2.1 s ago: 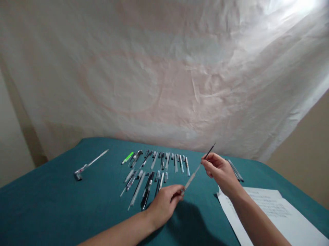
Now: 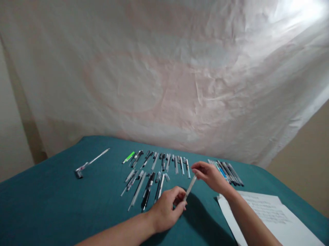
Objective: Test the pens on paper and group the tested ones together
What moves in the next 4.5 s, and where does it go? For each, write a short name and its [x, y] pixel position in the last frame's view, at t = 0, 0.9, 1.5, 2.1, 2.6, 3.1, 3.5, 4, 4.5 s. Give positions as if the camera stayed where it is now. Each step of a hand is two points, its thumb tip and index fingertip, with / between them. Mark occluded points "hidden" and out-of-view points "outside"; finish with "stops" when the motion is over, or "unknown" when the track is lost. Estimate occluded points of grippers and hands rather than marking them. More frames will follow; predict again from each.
pale gel pen: [190, 187] [196, 191] [193, 189] [189, 183] stops
left hand: [187, 204]/[189, 201] [188, 204]/[193, 203] [188, 202]/[192, 201] [187, 198]/[190, 195] stops
right hand: [193, 171]/[191, 172] [207, 183]/[205, 182] [201, 180]/[204, 186] [196, 171]/[189, 172] [197, 170]/[191, 170] [195, 170]/[190, 172] [194, 169]/[190, 172] [195, 168]/[189, 170] [195, 168]/[187, 170]

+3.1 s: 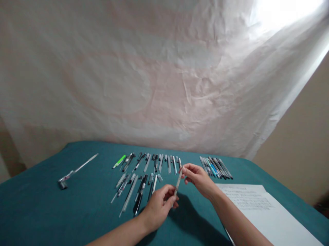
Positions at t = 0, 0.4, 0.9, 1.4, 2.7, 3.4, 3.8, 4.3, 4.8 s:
pale gel pen: [178, 184] [177, 184] [177, 185] [177, 183] [225, 182] [233, 183] [252, 202] [251, 201] [255, 201]
left hand: [177, 198]/[180, 194] [178, 197]/[179, 194] [178, 197]/[179, 194] [179, 197]/[180, 193] [187, 208]/[189, 203] outside unknown
right hand: [184, 170]/[180, 171] [183, 169]/[180, 172] [184, 167]/[179, 169] [184, 168]/[177, 170] [220, 183]/[214, 178] [226, 181]/[219, 173] [239, 196]/[235, 200] [238, 198]/[238, 202] [241, 199]/[244, 206]

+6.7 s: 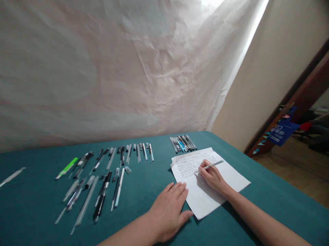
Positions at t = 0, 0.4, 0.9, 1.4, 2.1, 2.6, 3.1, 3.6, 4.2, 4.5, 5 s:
pale gel pen: [210, 167] [209, 167] [210, 167] [210, 167] [195, 176] [148, 182] [156, 174] [156, 175] [147, 171] [152, 172] [192, 141]
clear pen cap: [128, 170] [128, 170] [128, 170] [128, 170] [134, 170] [138, 170] [148, 170] [154, 173] hidden hidden hidden
right hand: [200, 167]/[202, 172] [200, 167]/[203, 172] [200, 168]/[202, 172] [201, 167]/[203, 172] [191, 175]/[189, 174] [161, 172]/[161, 177] [165, 168]/[164, 173] [164, 168]/[164, 176] [168, 163]/[168, 167] [175, 168]/[176, 172] [196, 144]/[197, 146]

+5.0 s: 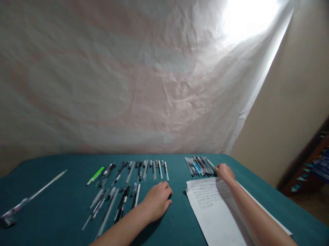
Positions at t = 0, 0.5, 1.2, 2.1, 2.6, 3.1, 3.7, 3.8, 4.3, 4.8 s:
pale blue-gray gel pen: [167, 172] [167, 172] [167, 172] [168, 184] [170, 190] [172, 189] [172, 190] [172, 190] [167, 188] [168, 188]
thin black ink refill: hidden hidden hidden hidden [173, 162] [182, 158] [183, 161] [179, 166] hidden hidden
left hand: [171, 202]/[173, 198] [160, 206]/[162, 204] [159, 207]/[161, 208] [167, 205]/[168, 193] [167, 207]/[171, 203] [168, 207]/[172, 203] [168, 208]/[172, 203] [167, 207]/[172, 203] [165, 205]/[167, 202] [165, 206]/[166, 204]
right hand: [215, 168]/[216, 170] [214, 170]/[214, 171] [166, 173]/[168, 167] [159, 186]/[162, 189] [173, 170]/[174, 173] [180, 163]/[180, 167] [178, 168]/[178, 172] [176, 173]/[175, 176] [165, 168]/[163, 168] [164, 169]/[163, 169]

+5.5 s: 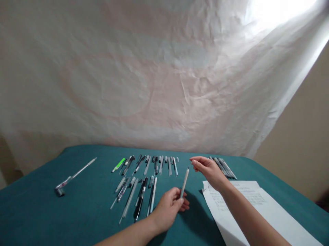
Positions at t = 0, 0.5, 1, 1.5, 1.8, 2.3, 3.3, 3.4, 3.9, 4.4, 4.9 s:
pale blue-gray gel pen: [185, 184] [186, 185] [185, 185] [185, 185] [184, 186] [185, 187] [185, 183] [185, 184] [186, 186] [205, 189] [260, 198]
left hand: [185, 201]/[186, 197] [187, 200]/[187, 198] [185, 201]/[187, 198] [185, 201]/[187, 198] [185, 200]/[186, 198] [185, 201]/[186, 198] [186, 201]/[187, 198] [186, 201]/[187, 198] [189, 202]/[190, 198] [211, 210]/[211, 209] outside/[238, 231]
right hand: [194, 162]/[190, 160] [192, 164]/[188, 161] [191, 167]/[187, 164] [190, 169]/[186, 167] [189, 170]/[189, 173] [188, 172]/[186, 173] [190, 167]/[184, 169] [189, 168]/[185, 171] [190, 167]/[185, 171] [206, 191]/[197, 179] [242, 196]/[242, 201]

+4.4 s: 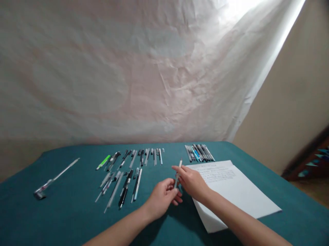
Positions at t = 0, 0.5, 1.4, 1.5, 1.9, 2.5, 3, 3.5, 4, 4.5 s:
pale blue-gray gel pen: [178, 174] [224, 174] [227, 179] [227, 179] [227, 179] [226, 180] [227, 179] [227, 179] [226, 179] [170, 155]
left hand: [180, 190]/[182, 189] [197, 224]/[202, 203] [198, 225]/[201, 204] unknown
right hand: [180, 175]/[173, 166] [210, 175]/[211, 179] [215, 180]/[217, 185] [215, 180]/[217, 185] [215, 181]/[217, 185] [214, 180]/[216, 185] [214, 181]/[216, 185] [214, 181]/[217, 186] [211, 178]/[212, 182] [168, 157]/[166, 152]

